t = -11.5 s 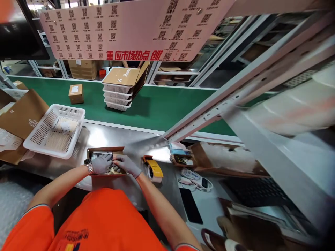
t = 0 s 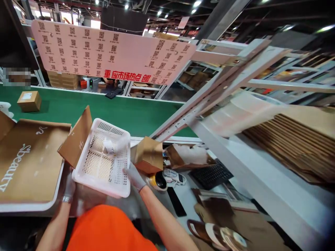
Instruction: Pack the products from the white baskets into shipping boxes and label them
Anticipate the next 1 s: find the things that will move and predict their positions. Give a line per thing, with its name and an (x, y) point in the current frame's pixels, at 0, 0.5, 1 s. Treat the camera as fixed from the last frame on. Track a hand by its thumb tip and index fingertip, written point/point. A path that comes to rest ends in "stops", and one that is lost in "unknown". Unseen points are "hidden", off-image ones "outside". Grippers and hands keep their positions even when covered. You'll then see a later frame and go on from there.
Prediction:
right hand: (124, 171)/(122, 163) (108, 156)/(109, 148) (106, 158)/(104, 157)

